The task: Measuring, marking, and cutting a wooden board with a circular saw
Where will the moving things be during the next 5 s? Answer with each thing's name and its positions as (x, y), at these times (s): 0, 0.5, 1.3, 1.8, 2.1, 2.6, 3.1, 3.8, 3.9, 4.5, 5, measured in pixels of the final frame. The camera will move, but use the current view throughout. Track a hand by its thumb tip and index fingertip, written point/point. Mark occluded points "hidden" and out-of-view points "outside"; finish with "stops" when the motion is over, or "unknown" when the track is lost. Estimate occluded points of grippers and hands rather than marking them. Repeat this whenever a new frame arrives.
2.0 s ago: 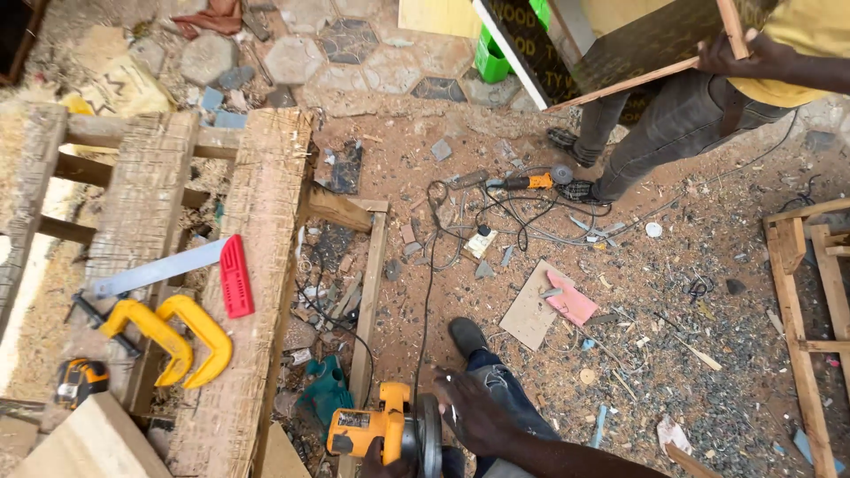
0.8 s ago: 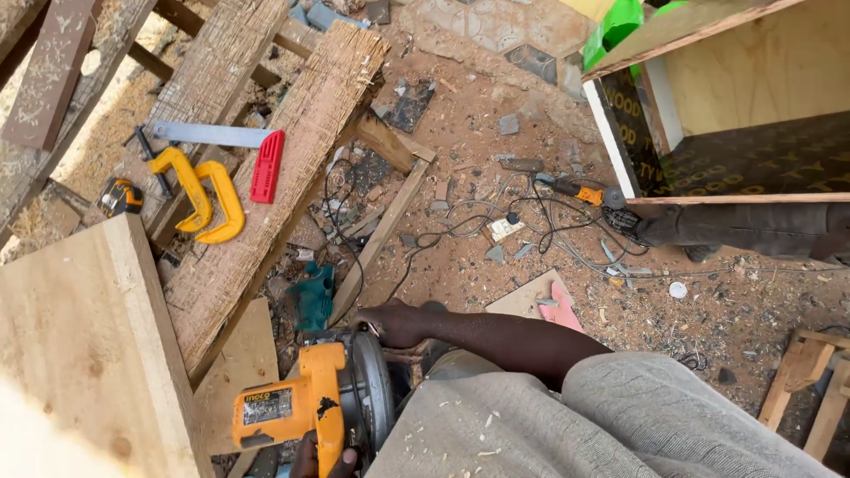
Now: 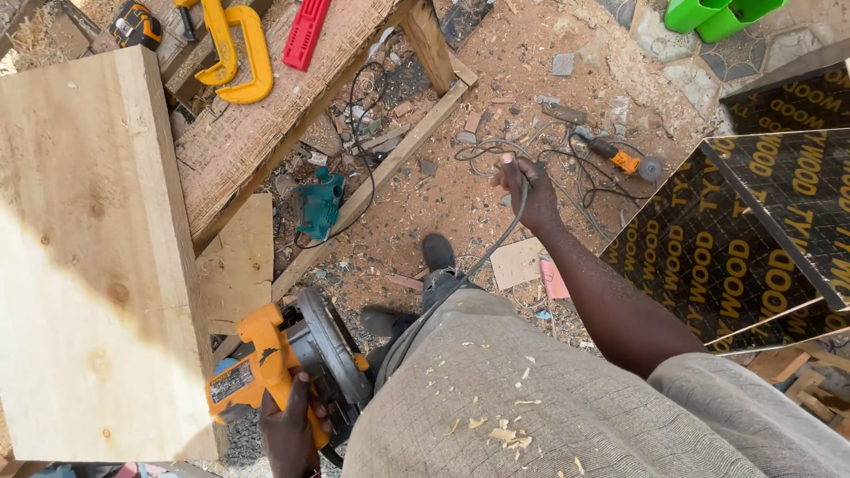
orange circular saw: (290, 369) (229, 420) (268, 357) (259, 385) (240, 430) (241, 409) (230, 391) (172, 383) (171, 371) (170, 349) (167, 347)
thin pencil with white tip: hidden hidden outside outside (82, 360) hidden hidden hidden hidden hidden hidden
black saw power cord: (505, 232) (348, 341) outside (26, 463) (147, 330) (432, 274) (364, 221) hidden hidden hidden hidden
white power socket block: (529, 173) (529, 173) (271, 413) (312, 406) (350, 362) hidden hidden hidden hidden hidden hidden
left hand: (301, 372)/(305, 376) (259, 470)/(243, 447) (276, 470)/(259, 455) (254, 468)/(267, 457) (274, 471)/(266, 459) (228, 440)/(277, 432) (239, 425)/(263, 402) (115, 435)/(159, 402) (114, 427)/(155, 395) (128, 398)/(166, 364) (110, 393)/(151, 356)
right hand: (505, 162)/(500, 185) (276, 316)/(274, 327) outside outside (67, 413)/(83, 406) (415, 262)/(415, 258) (372, 224)/(374, 223) (221, 312)/(256, 315) (215, 307)/(252, 312) (207, 296)/(246, 293) (209, 290)/(241, 275)

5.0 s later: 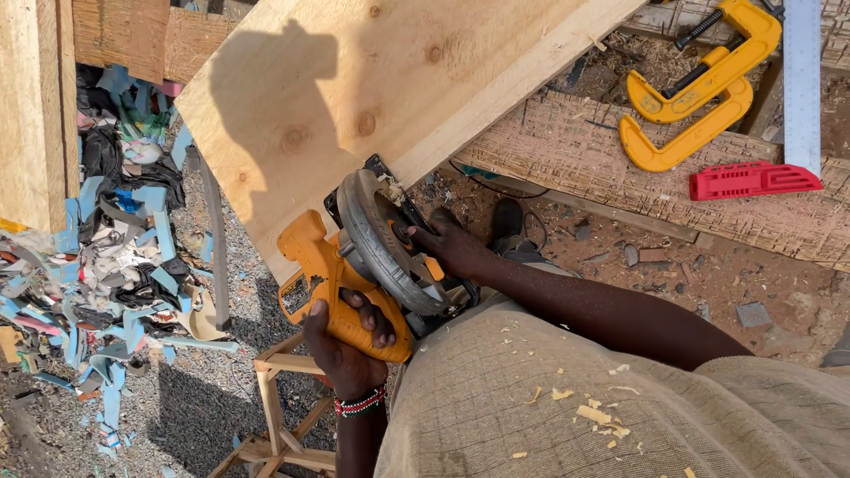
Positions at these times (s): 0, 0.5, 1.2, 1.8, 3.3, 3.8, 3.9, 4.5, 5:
orange circular saw: (359, 263) (360, 263) (360, 268) (358, 268) (344, 262) (338, 264) stops
left hand: (321, 305)/(364, 304) (328, 308)/(368, 307) (337, 310)/(373, 311) stops
right hand: (412, 228)/(437, 238) (411, 229)/(433, 243) (409, 223)/(410, 238) (404, 208)/(383, 187) (405, 175)/(393, 175) (391, 193)/(394, 191) (390, 200)/(395, 200) (397, 200)/(404, 202) (393, 194)/(399, 197)

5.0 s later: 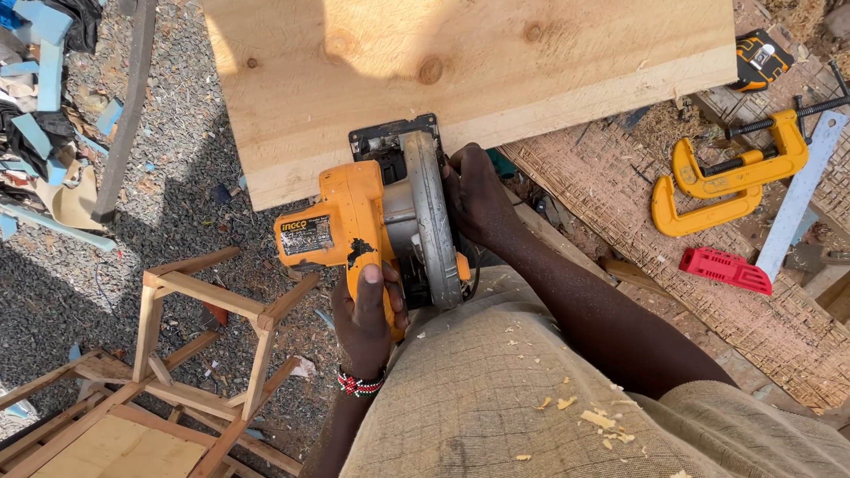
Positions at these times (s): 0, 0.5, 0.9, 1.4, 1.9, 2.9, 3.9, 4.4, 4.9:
orange circular saw: (376, 219) (376, 219) (378, 217) (375, 218) (393, 220) (846, 262) outside stops
black and yellow tape measure: (760, 61) (760, 61) (760, 61) (760, 61) (760, 61) (760, 61) (760, 61) (772, 64) outside
thin pencil with white tip: hidden hidden hidden hidden hidden hidden (849, 42) outside outside
left hand: (369, 268)/(395, 281) (369, 269)/(395, 282) (369, 269)/(394, 281) (368, 268)/(395, 281) (412, 282)/(430, 298) outside (546, 251)/(538, 253) (470, 232)/(472, 233) (419, 196)/(371, 146)
right hand: (449, 164)/(452, 170) (449, 160)/(452, 164) (447, 162)/(451, 166) (450, 167)/(454, 170) (514, 245)/(499, 244) outside (747, 95)/(801, 39) (750, 96)/(796, 40) outside

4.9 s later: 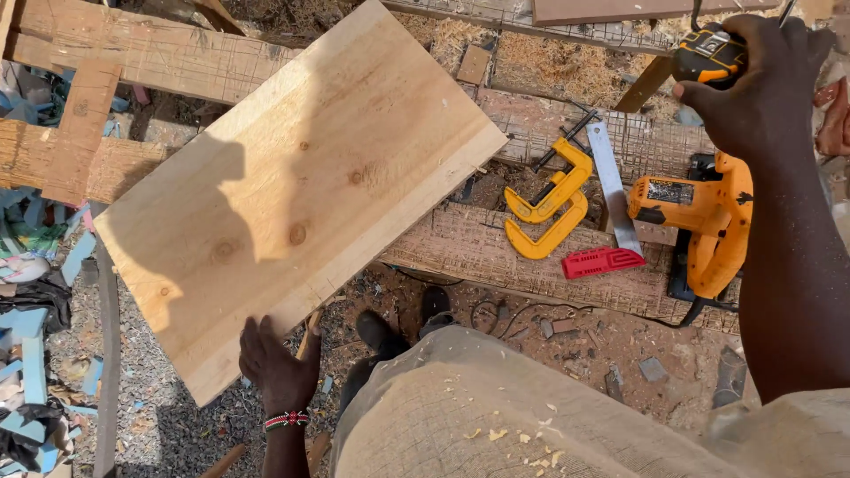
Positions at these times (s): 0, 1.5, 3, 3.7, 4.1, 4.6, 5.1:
black and yellow tape measure: (709, 58) (256, 377) (274, 380) stops
thin pencil with white tip: (786, 12) (530, 110) (341, 274) stops
left hand: (321, 330)/(271, 311) (273, 341)/(272, 356) (277, 327)/(270, 343) stops
right hand: (669, 94)/(718, 32) (504, 136)/(501, 131) (330, 284)/(328, 281) (328, 283)/(327, 279) (333, 287)/(330, 283) stops

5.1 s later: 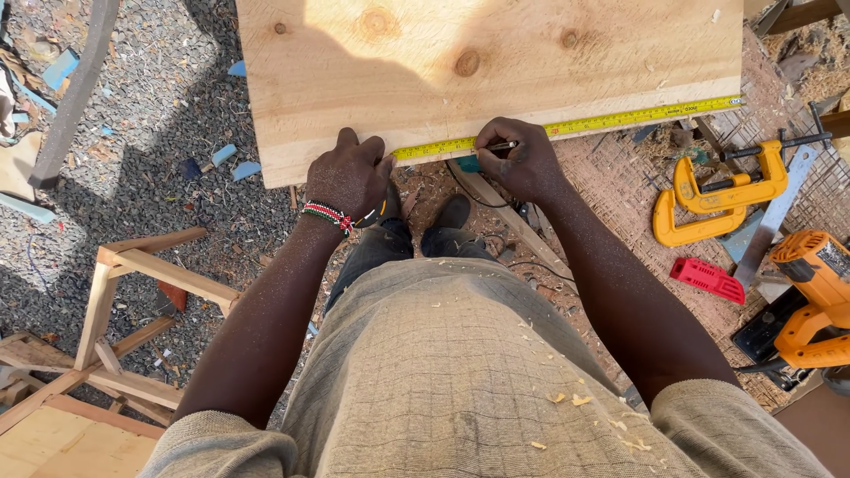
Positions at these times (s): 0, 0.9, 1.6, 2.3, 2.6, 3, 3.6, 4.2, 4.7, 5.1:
black and yellow tape measure: (369, 214) (367, 211) (355, 218) (492, 217) (568, 207) (631, 190) (617, 186) stops
try square with red handle: (757, 250) (757, 250) (757, 250) (784, 262) (787, 260) (808, 261) (490, 104) (468, 93) (467, 111) (471, 109)
thin pencil with white tip: (499, 146) (499, 147) (515, 179) (722, 282) (742, 262) (777, 266) (646, 214) (521, 163) hidden hidden
left hand: (394, 158)/(375, 167) (395, 157)/(375, 165) (395, 170)/(372, 183) (532, 222)/(529, 211) (608, 195)/(596, 179) (659, 181)/(665, 154) (397, 138)/(416, 81) (428, 168)/(469, 107) (422, 179)/(465, 126) (432, 171)/(469, 124)
right hand: (477, 151)/(479, 147) (479, 145)/(478, 141) (493, 176)/(489, 174) (710, 287)/(725, 260) (711, 289)/(723, 259) (713, 283)/(750, 249) (437, 177)/(424, 159) (481, 173)/(492, 153) (449, 171)/(439, 176) (446, 171)/(437, 170)

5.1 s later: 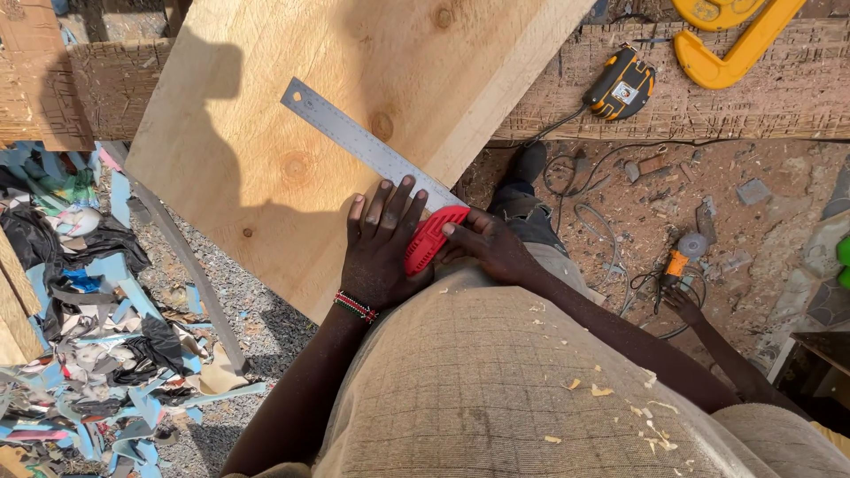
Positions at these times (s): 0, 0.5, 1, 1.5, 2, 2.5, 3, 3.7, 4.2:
try square with red handle: (414, 183) (409, 182) (398, 174) (391, 174) (387, 171) (341, 167) (327, 191) (318, 178) (329, 176)
thin pencil with white tip: hidden hidden (508, 212) (470, 201) (471, 192) (383, 141) (309, 94) (363, 123) (401, 143)
left hand: (431, 248)/(424, 195) (428, 241)/(424, 192) (426, 237)/(421, 191) (423, 240)/(419, 192) (429, 239)/(417, 191) (424, 242)/(413, 192) (405, 223)/(405, 195) stops
right hand: (444, 228)/(438, 226) (445, 227)/(441, 224) (489, 189)/(461, 181) (458, 190)/(459, 186) (461, 187)/(465, 179) (375, 141)/(375, 138) (305, 96)/(312, 91) (440, 191)/(431, 180) (397, 147)/(386, 133)

